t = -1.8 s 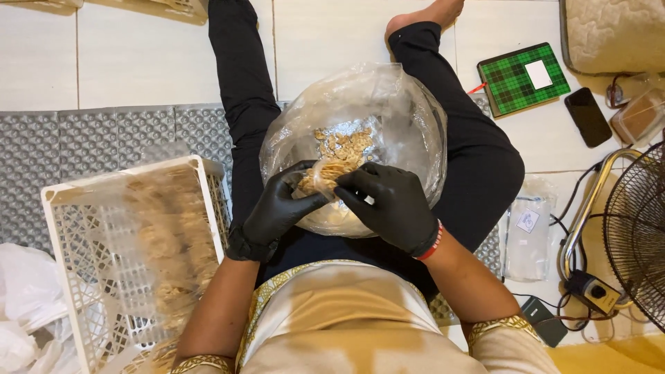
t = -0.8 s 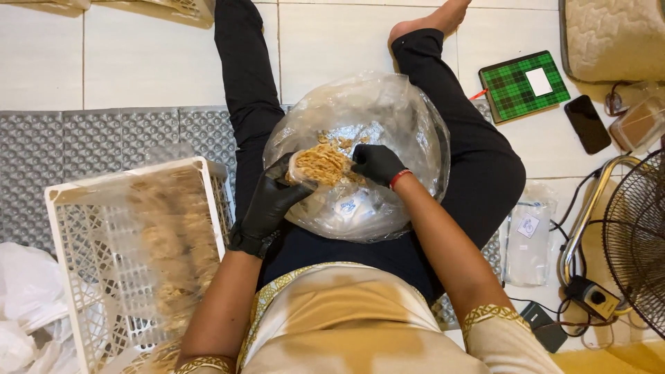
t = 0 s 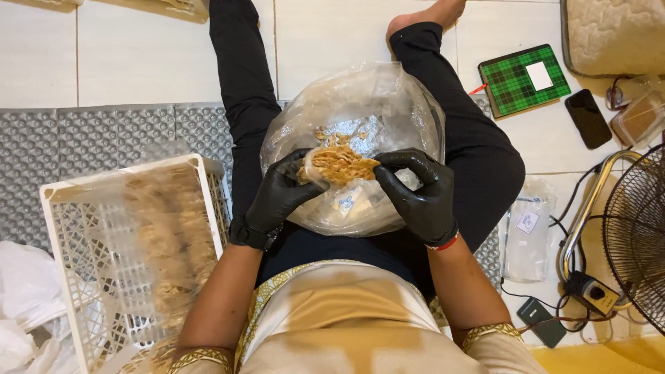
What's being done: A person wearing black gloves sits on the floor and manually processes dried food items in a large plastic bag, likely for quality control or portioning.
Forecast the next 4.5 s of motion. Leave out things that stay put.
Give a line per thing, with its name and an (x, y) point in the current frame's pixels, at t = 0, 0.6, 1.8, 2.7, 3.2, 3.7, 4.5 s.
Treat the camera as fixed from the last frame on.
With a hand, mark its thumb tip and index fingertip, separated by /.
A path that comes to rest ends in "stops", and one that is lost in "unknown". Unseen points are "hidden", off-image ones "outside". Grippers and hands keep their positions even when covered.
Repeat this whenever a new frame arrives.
small clear plastic bag of dried chips: (328, 166) (320, 157) (331, 178) (304, 169) (313, 184) (323, 195) (332, 180)
left hand: (335, 187)/(327, 153) (323, 166)/(321, 152) (331, 187)/(336, 165) (298, 166)/(303, 151) (311, 199)/(307, 164) (320, 207)/(318, 171) (332, 196)/(330, 165)
right hand: (373, 168)/(377, 158) (339, 165)/(348, 170) (334, 198)/(330, 155) (333, 181)/(333, 159) (352, 163)/(357, 160) (369, 202)/(377, 192) (339, 182)/(323, 157)

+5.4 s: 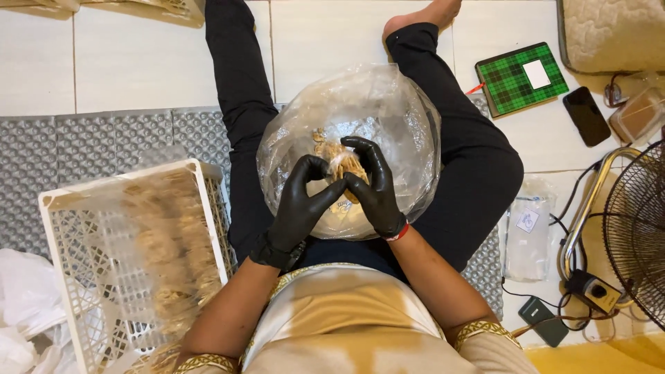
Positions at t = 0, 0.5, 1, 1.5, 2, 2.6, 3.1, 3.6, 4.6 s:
small clear plastic bag of dried chips: (340, 166) (349, 157) (336, 158) (335, 172) (330, 171) (316, 169) (300, 164) (289, 163) (291, 169)
round golden dried chip: hidden hidden hidden hidden hidden hidden hidden (348, 141) (319, 159)
left hand: (349, 180)/(329, 173) (352, 184)/(335, 173) (345, 181)/(345, 186) (328, 165)/(305, 136) (322, 170)/(325, 150) (310, 175)/(302, 145) (278, 163)/(290, 147) (280, 167)/(282, 143) (291, 172)/(284, 149)
right hand: (344, 172)/(347, 139) (360, 161)/(377, 161) (348, 154)/(356, 156) (349, 156)/(373, 164) (348, 176)/(353, 157) (346, 153)/(341, 131) (325, 173)/(330, 164) (352, 146)/(357, 138) (329, 148)/(331, 142)

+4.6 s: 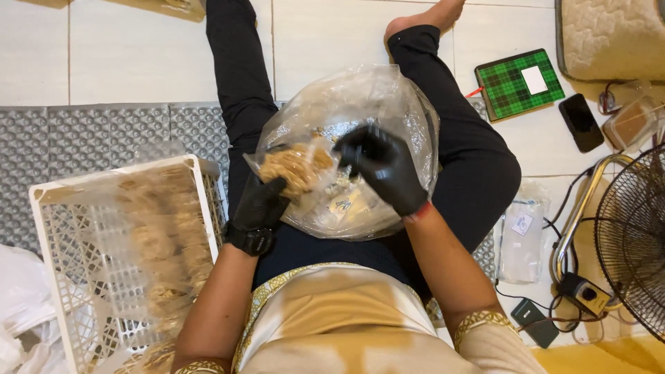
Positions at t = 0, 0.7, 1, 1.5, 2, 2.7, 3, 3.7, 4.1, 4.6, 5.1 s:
small clear plastic bag of dried chips: (293, 168) (289, 169) (290, 167) (314, 166) (314, 171) (304, 168) (298, 164) stops
round golden dried chip: hidden hidden (351, 134) (371, 140) (348, 154) hidden hidden hidden hidden hidden hidden
left hand: (294, 172)/(287, 149) (269, 175)/(267, 151) (277, 174)/(276, 147) (307, 171)/(308, 145) (305, 173)/(313, 146) (286, 172)/(296, 149) (278, 171)/(289, 150) (276, 166)/(290, 148) stops
right hand: (333, 149)/(335, 143) (332, 157)/(334, 145) (344, 144)/(354, 127) (355, 149)/(363, 130) (341, 157)/(343, 147) (326, 173)/(322, 143) (337, 184)/(342, 172) (324, 163)/(323, 145) (336, 177)/(332, 158) (356, 181)/(355, 174) (335, 180)/(331, 145)

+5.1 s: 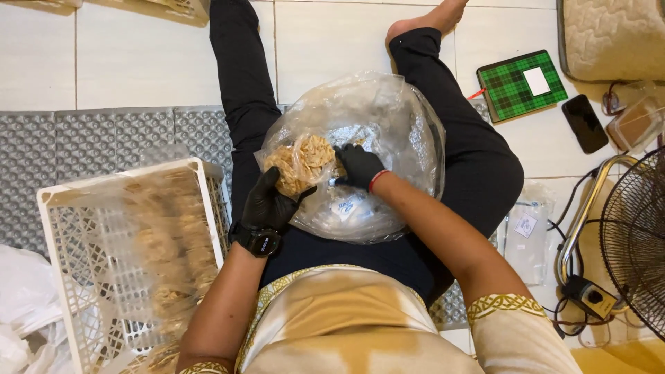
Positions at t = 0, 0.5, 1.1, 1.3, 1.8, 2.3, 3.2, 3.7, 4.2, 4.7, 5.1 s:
small clear plastic bag of dried chips: (298, 165) (300, 167) (317, 168) (319, 169) (322, 186) (319, 179) (311, 171) (316, 175) (292, 147) (291, 162) (300, 168)
left hand: (275, 169)/(289, 149) (283, 170)/(290, 145) (310, 175)/(306, 150) (312, 176)/(307, 150) (308, 182)/(317, 160) (300, 178)/(311, 158) (298, 176)/(302, 149) (304, 173)/(314, 155) (281, 155)/(282, 129) (279, 172)/(282, 145) (283, 176)/(286, 149)
right hand: (336, 182)/(333, 148) (339, 167)/(343, 153) (351, 161)/(364, 142) (357, 155)/(355, 141) (342, 179)/(343, 165) (348, 173)/(347, 156) (342, 178)/(351, 186) (337, 157)/(357, 165) (334, 164)/(344, 146) (331, 188)/(333, 170) (332, 186)/(328, 165)

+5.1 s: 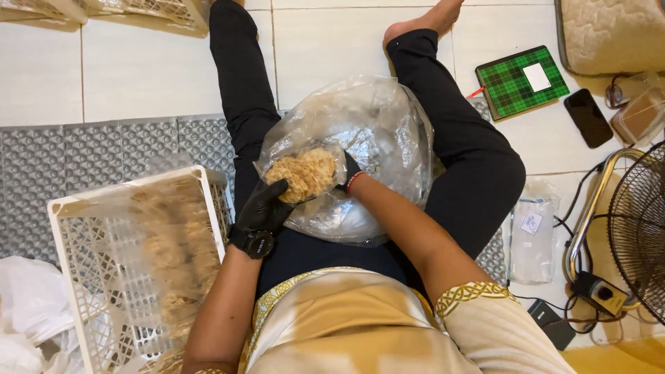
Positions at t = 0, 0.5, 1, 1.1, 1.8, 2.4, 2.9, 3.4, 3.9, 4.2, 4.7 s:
small clear plastic bag of dried chips: (301, 173) (293, 172) (294, 174) (299, 175) (302, 174) (302, 175) (301, 174) (304, 171) (317, 173) stops
left hand: (285, 182)/(287, 156) (279, 179)/(281, 153) (279, 180)/(281, 156) (285, 180)/(287, 156) (287, 180)/(287, 153) (285, 181)/(287, 154) (286, 181)/(287, 157) (290, 178)/(293, 154) (305, 180)/(306, 155) (304, 182)/(306, 156) (298, 182)/(307, 160)
right hand: (334, 190)/(330, 170) (342, 190)/(331, 167) (360, 175)/(344, 148) (372, 171)/(359, 154) (355, 177)/(353, 173) (360, 184)/(356, 175) (342, 172)/(337, 159) (342, 162)/(342, 147) (361, 154)/(352, 137) (361, 148)/(341, 138) (372, 151)/(336, 128)

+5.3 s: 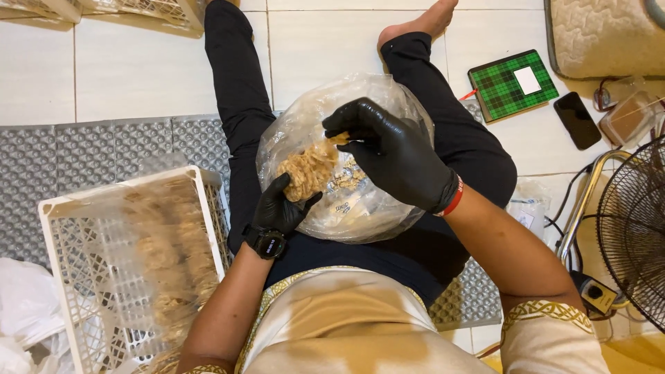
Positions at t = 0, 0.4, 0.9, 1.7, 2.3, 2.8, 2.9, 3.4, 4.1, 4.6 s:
small clear plastic bag of dried chips: (309, 170) (311, 172) (315, 175) (296, 171) (296, 170) (305, 176) (307, 176) (299, 171) (297, 160) (311, 165)
handful of broken dried chips: (339, 139) (335, 156) hidden hidden hidden hidden hidden hidden hidden hidden
left hand: (288, 176)/(302, 160) (289, 177)/(305, 162) (298, 181)/(310, 161) (278, 179)/(291, 163) (275, 178)/(286, 160) (285, 183)/(295, 160) (285, 183)/(295, 161) (278, 178)/(289, 157) (282, 167)/(291, 147) (290, 170)/(304, 150)
right hand: (351, 143)/(330, 121) (339, 141)/(334, 131) (337, 159)/(345, 147) (339, 161)/(342, 140) (346, 149)/(339, 136) (353, 175)/(352, 165) (350, 185)/(348, 154) (315, 183)/(332, 154) (337, 160)/(340, 151) (337, 146)/(341, 130)

